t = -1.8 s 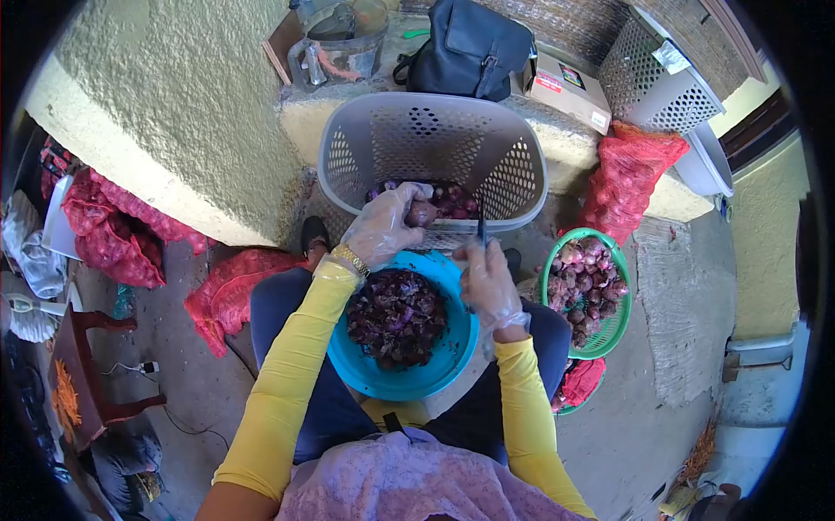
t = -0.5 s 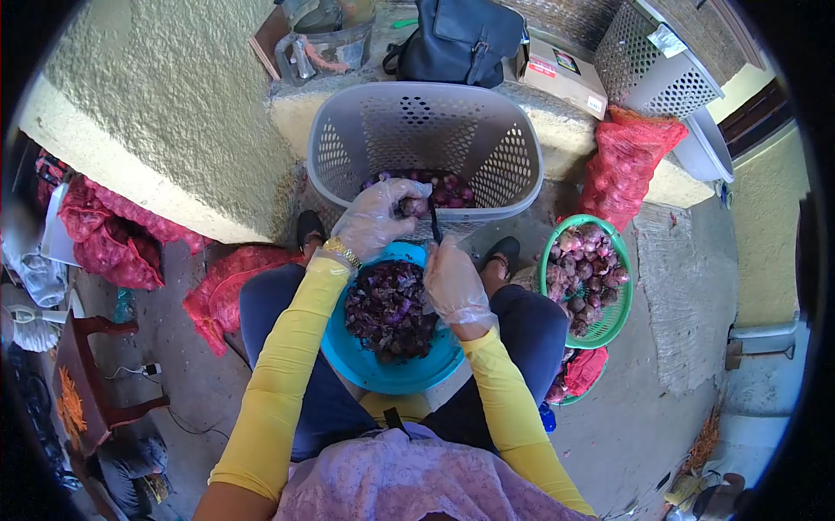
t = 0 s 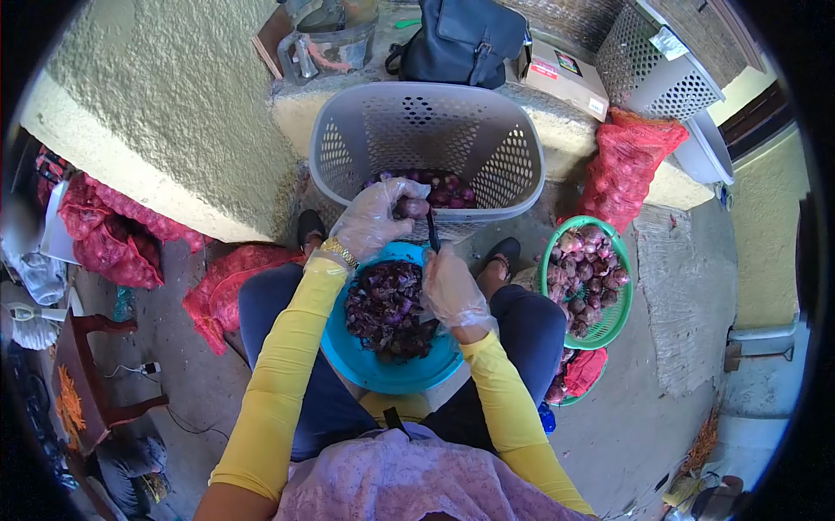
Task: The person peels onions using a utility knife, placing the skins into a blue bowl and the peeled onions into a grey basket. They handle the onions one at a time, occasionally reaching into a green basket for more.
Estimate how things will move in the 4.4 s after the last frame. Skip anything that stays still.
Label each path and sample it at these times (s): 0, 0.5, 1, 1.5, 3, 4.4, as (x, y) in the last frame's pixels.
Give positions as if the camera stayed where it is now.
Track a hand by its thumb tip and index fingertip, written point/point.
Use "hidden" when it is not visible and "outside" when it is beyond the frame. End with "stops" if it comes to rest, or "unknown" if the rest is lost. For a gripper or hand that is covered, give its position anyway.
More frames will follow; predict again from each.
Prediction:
blue utility knife: (432, 227) (459, 236) (471, 196) (462, 216) (462, 212) (445, 217)
red onion: (412, 208) (404, 203) (413, 215) (406, 192) (425, 210) (415, 204)
left hand: (409, 229)/(423, 198) (402, 227)/(414, 185) (418, 236)/(432, 197) (404, 200)/(417, 163) (425, 225)/(430, 194) (426, 217)/(428, 192)
right hand: (426, 254)/(438, 261) (444, 254)/(455, 252) (441, 218)/(448, 215) (427, 248)/(440, 239) (439, 221)/(442, 213) (446, 247)/(450, 231)

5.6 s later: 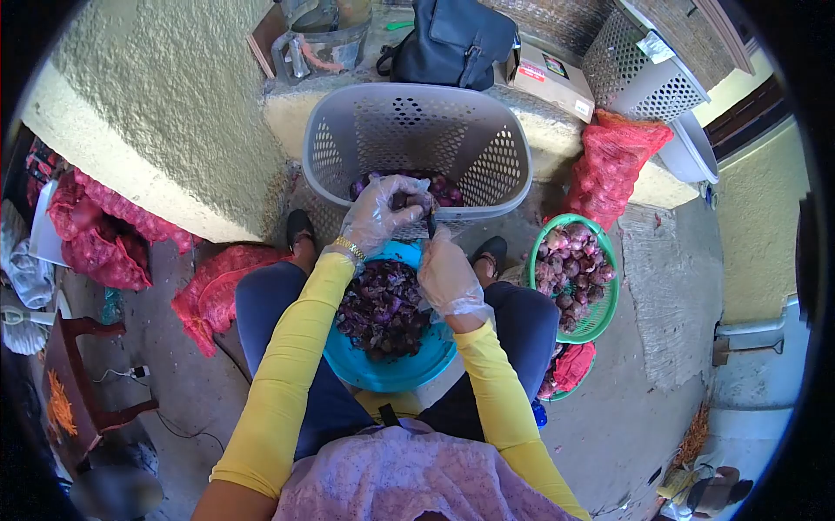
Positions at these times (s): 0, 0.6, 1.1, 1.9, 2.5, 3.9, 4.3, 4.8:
blue utility knife: (431, 221) (428, 227) (427, 227) (426, 227) (424, 226) (413, 229) (416, 225) (464, 215)
left hand: (420, 211)/(420, 192) (413, 227)/(426, 197) (416, 223)/(423, 197) (418, 218)/(427, 193) (413, 220)/(425, 194) (405, 217)/(414, 191) (405, 223)/(410, 192) (391, 222)/(405, 188)
right hand: (428, 250)/(436, 245) (423, 245)/(432, 247) (423, 255)/(432, 249) (414, 255)/(426, 240) (413, 254)/(423, 248) (403, 252)/(415, 247) (410, 258)/(420, 251) (438, 240)/(458, 231)

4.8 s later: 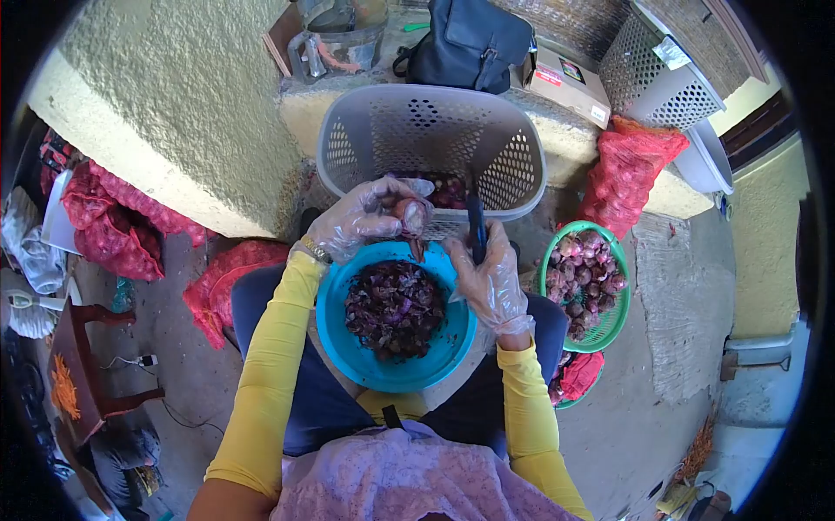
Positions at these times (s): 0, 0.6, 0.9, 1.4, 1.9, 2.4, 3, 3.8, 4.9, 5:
blue utility knife: (475, 219) (453, 219) (476, 192) (446, 169) (457, 171) (462, 172) (480, 159) (459, 159) (479, 152) (487, 151)
red onion: (411, 214) (397, 190) (404, 191) (420, 187) (433, 201) (436, 198) (461, 196) hidden hidden hidden
small red onion segment: hidden hidden hidden hidden (397, 189) (401, 195) (414, 180) stops
left hand: (401, 224)/(416, 190) (385, 209)/(405, 164) (392, 209)/(408, 159) (408, 205)/(423, 171) (385, 190)/(400, 179) (406, 231)/(422, 187) (405, 181)/(416, 156) (411, 177)/(422, 150) (402, 167)/(422, 155) (395, 166)/(417, 152)
right hand: (448, 244)/(468, 235) (411, 252)/(432, 229) (429, 225)/(458, 199) (420, 209)/(430, 188) (436, 221)/(436, 184) (433, 218)/(445, 186) (489, 170)/(460, 168) (437, 186)/(437, 173) (458, 176)/(451, 175) (462, 175)/(455, 174)

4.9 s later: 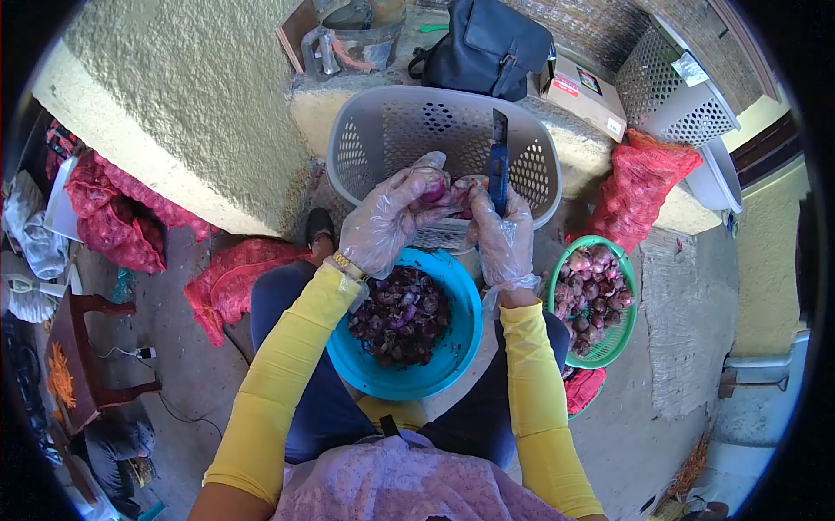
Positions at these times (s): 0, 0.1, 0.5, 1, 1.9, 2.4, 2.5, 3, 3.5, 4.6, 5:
blue utility knife: (498, 164) (507, 163) (473, 181) (484, 170) (471, 176) (472, 178) (467, 179) (479, 175) (467, 179) (461, 177) (454, 180)
small red onion segment: (432, 190) (428, 189) (415, 181) (441, 185) hidden hidden hidden hidden hidden hidden hidden
left hand: (418, 176)/(439, 163) (411, 174)/(434, 160) (390, 163)/(420, 156) (425, 187)/(442, 168) (401, 182)/(406, 173) (423, 206)/(434, 192) (417, 207)/(427, 197) (423, 212)/(439, 184) (422, 207)/(435, 194) (414, 194)/(424, 192) (422, 208)/(432, 197)
right hand: (475, 187)/(468, 186) (480, 187)/(473, 186) (459, 217)/(457, 210) (447, 205)/(459, 178) (440, 222)/(448, 197) (434, 226)/(449, 195) (432, 231)/(446, 198) (440, 221)/(458, 198) (430, 231)/(449, 199) (455, 211)/(446, 197) (433, 219)/(438, 197)

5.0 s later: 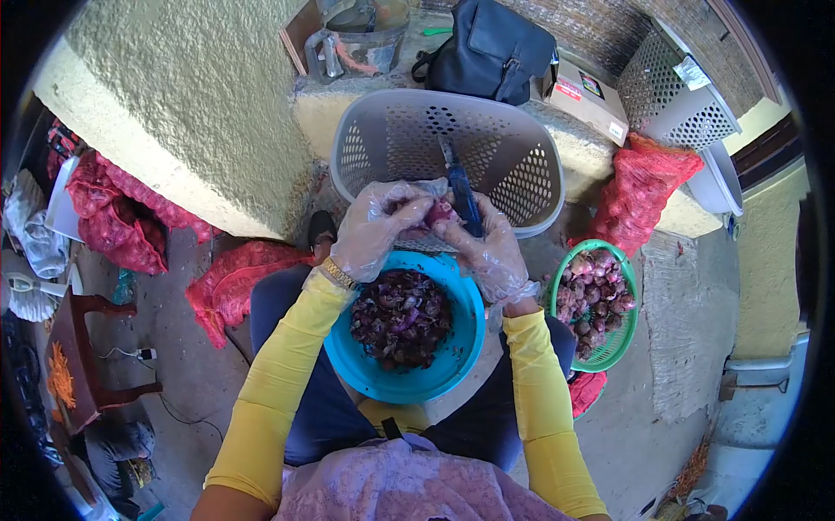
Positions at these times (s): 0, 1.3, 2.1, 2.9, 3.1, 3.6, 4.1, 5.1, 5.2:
blue utility knife: (459, 185) (470, 184) (476, 187) (483, 186) (492, 184) (474, 187) (472, 184) (472, 239) (466, 235)
red onion: (440, 214) (442, 213) (453, 203) (456, 207) (464, 202) (456, 214) (443, 205) (435, 212) (437, 210)
left hand: (427, 213)/(437, 202) (426, 211)/(440, 197) (444, 224)/(444, 193) (411, 199)/(419, 181) (409, 231)/(411, 218) (446, 219)/(456, 198) (434, 203)/(448, 190) (436, 226)/(436, 200) (439, 225)/(439, 195)
right hand: (438, 224)/(443, 201) (441, 227)/(450, 203) (464, 203)/(453, 204) (465, 206)/(461, 196) (453, 220)/(467, 196) (437, 234)/(455, 201) (451, 230)/(457, 206) (482, 274)/(486, 235) (475, 276)/(479, 239)

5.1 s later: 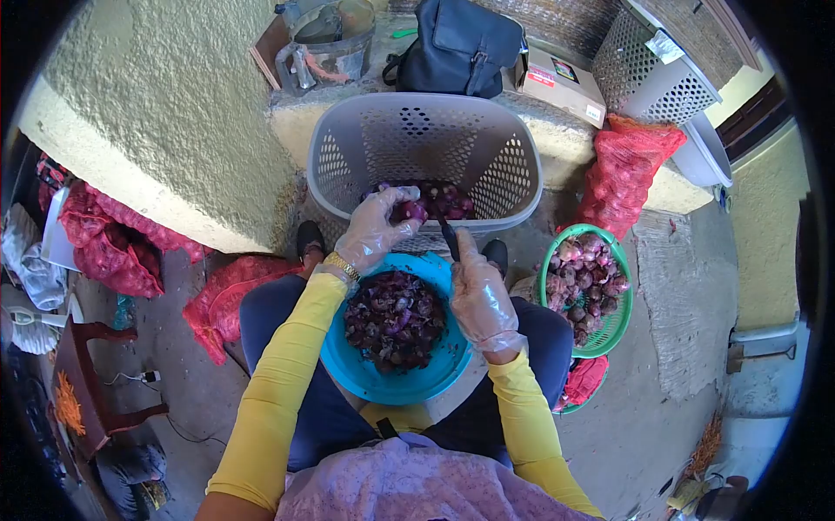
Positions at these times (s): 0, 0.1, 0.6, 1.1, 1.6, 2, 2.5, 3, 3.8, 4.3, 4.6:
blue utility knife: (447, 234) (442, 231) (438, 232) (434, 231) (430, 233) (426, 236) (426, 263) (422, 281) (433, 278) stops
red onion: (411, 211) (412, 209) (414, 210) (411, 210) (411, 210) (411, 212) (384, 200) (391, 203) (414, 256) (424, 262) (401, 247)
left hand: (413, 225)/(411, 199) (415, 224)/(414, 195) (418, 224)/(417, 194) (416, 223)/(415, 197) (417, 220)/(414, 195) (415, 225)/(415, 194) (397, 213)/(396, 181) (389, 195)/(395, 172) (420, 280)/(429, 254) (429, 284)/(445, 251) (411, 270)/(424, 236)
right hand: (461, 268)/(461, 229) (455, 271)/(456, 234) (450, 270)/(452, 229) (439, 269)/(447, 228) (432, 277)/(441, 234) (425, 280)/(433, 241) (437, 304)/(444, 264) (436, 317)/(429, 288) (454, 317)/(444, 279) (458, 321)/(443, 285) (465, 325)/(456, 287)

